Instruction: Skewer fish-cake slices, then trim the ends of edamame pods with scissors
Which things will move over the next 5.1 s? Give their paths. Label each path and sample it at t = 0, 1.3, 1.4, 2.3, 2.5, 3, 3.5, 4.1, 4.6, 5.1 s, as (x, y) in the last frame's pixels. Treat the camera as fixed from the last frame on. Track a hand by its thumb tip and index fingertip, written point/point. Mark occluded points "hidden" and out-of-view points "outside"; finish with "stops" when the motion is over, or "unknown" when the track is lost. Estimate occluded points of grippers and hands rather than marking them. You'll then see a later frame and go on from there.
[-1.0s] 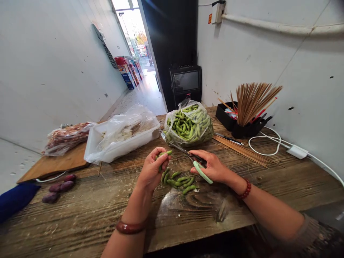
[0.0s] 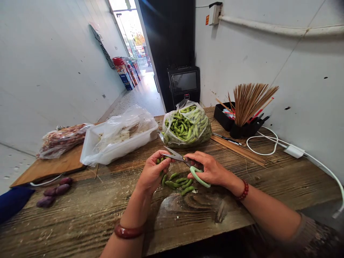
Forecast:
scissors with mint-green handle: (185, 160) (185, 161) (185, 161) (188, 156) (189, 156) (186, 158) (185, 160) (181, 168) (181, 167) (182, 163)
handful of green edamame pods: (160, 161) (160, 161) (160, 161) (156, 163) (150, 168) (153, 167) (155, 167) (157, 172) (157, 173) (154, 170)
left hand: (173, 159)/(171, 157) (173, 159)/(170, 158) (173, 160)/(170, 158) (163, 154)/(162, 152) (156, 155)/(153, 161) (164, 173)/(164, 175) (166, 164)/(163, 163) (169, 168)/(169, 166) (170, 169)/(170, 167) (160, 163)/(157, 164)
right hand: (189, 178)/(184, 158) (189, 176)/(184, 158) (189, 177)/(184, 159) (190, 170)/(186, 155) (191, 169)/(188, 153) (190, 171)/(186, 156) (188, 174)/(184, 159) (187, 182)/(181, 164) (187, 183)/(181, 164) (186, 179)/(182, 161)

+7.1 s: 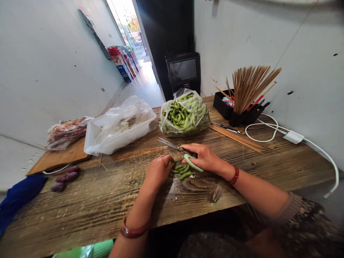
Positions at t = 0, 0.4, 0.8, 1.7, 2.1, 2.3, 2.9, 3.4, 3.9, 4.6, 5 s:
handful of green edamame pods: (153, 159) (156, 157) (154, 157) (156, 159) (153, 160) (154, 162) (155, 165) (149, 163) (132, 169) (109, 176) (109, 176)
green edamame pod: hidden hidden hidden hidden hidden hidden hidden hidden (160, 174) (159, 164) (159, 158)
left hand: (173, 163)/(174, 163) (167, 155)/(163, 156) (166, 154)/(164, 151) (169, 156)/(167, 154) (158, 152)/(155, 153) (161, 154)/(157, 153) (165, 155)/(163, 156) (155, 152)/(155, 152) (130, 162)/(129, 162) (161, 174)/(162, 174) (161, 161)/(161, 160)
right hand: (183, 162)/(179, 148) (183, 163)/(179, 148) (184, 169)/(178, 151) (182, 168)/(177, 153) (183, 166)/(179, 149) (183, 169)/(178, 151) (182, 168)/(177, 152) (183, 161)/(180, 148) stops

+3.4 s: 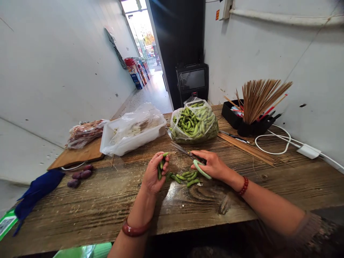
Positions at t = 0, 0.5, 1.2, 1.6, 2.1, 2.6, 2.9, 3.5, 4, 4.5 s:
handful of green edamame pods: (161, 166) (142, 171) (122, 176) stops
green edamame pod: hidden (168, 178) (169, 168) (169, 162) (171, 153) (173, 156) (175, 158) (168, 159) (169, 157) hidden
left hand: (165, 156)/(164, 156) (140, 164)/(139, 164) (168, 179)/(169, 179) (170, 165)/(169, 164) (172, 155)/(169, 153) (175, 157)/(171, 156) (178, 159)/(176, 156) (176, 158)/(175, 156) (172, 156)/(168, 155) (178, 159)/(178, 156)

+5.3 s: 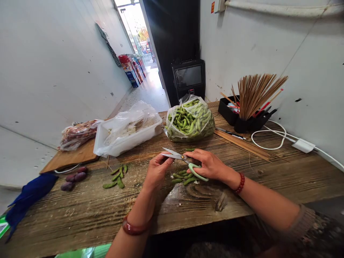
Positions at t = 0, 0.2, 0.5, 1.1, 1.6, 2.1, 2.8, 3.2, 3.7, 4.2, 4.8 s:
scissors with mint-green handle: (183, 158) (184, 157) (185, 156) (191, 147) (190, 148) (185, 155) (184, 158) stops
green edamame pod: hidden hidden hidden hidden (175, 164) (169, 155) (168, 159) (165, 159) (167, 155) (166, 159) (164, 159)
left hand: (174, 159)/(175, 157) (175, 158)/(175, 157) (173, 157)/(173, 155) (185, 171)/(186, 171) (181, 166)/(180, 166) (172, 157)/(171, 155) (175, 158)/(176, 158) (173, 158)/(172, 157) (169, 156)/(168, 152) (171, 158)/(170, 155) (172, 158)/(170, 156)
right hand: (188, 172)/(184, 155) (189, 171)/(184, 155) (190, 167)/(185, 154) (191, 158)/(189, 146) (190, 160)/(188, 147) (189, 170)/(185, 154) (187, 174)/(184, 158) (188, 170)/(183, 158) (188, 171)/(184, 154) (188, 173)/(183, 157) (188, 172)/(183, 159)

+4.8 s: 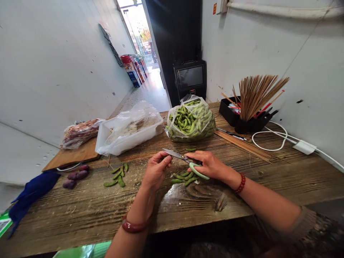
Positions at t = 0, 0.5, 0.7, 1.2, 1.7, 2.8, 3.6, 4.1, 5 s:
scissors with mint-green handle: (185, 158) (184, 157) (184, 157) (188, 152) (190, 151) (187, 154) (184, 160) (184, 159) (187, 152)
green edamame pod: (165, 158) (166, 156) (167, 156) (168, 154) (162, 165) hidden hidden hidden hidden
green edamame pod: hidden hidden hidden hidden (179, 176) (168, 155) (166, 159) (164, 159) (170, 157)
right hand: (188, 171)/(183, 158) (189, 171)/(184, 156) (189, 172)/(184, 157) (190, 164)/(186, 151) (190, 163)/(187, 149) (189, 170)/(185, 153) (187, 175)/(182, 160) (188, 172)/(182, 161) (188, 165)/(184, 152)

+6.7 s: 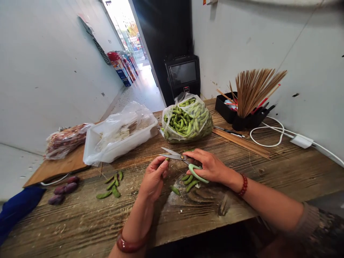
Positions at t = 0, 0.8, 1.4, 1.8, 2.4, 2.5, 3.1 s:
scissors with mint-green handle: (183, 158) (182, 162) (182, 162) (182, 162) (182, 162) (182, 162) (192, 145)
left hand: (170, 162)/(169, 159) (171, 163)/(170, 160) (172, 163)/(170, 161) (172, 163)/(169, 161) (172, 164)/(170, 162) (172, 164)/(171, 162) (174, 169)/(173, 173)
right hand: (188, 173)/(183, 155) (187, 177)/(181, 160) (187, 177)/(182, 160) (187, 177)/(182, 160) (188, 176)/(182, 160) (188, 176)/(181, 161) (193, 158)/(191, 144)

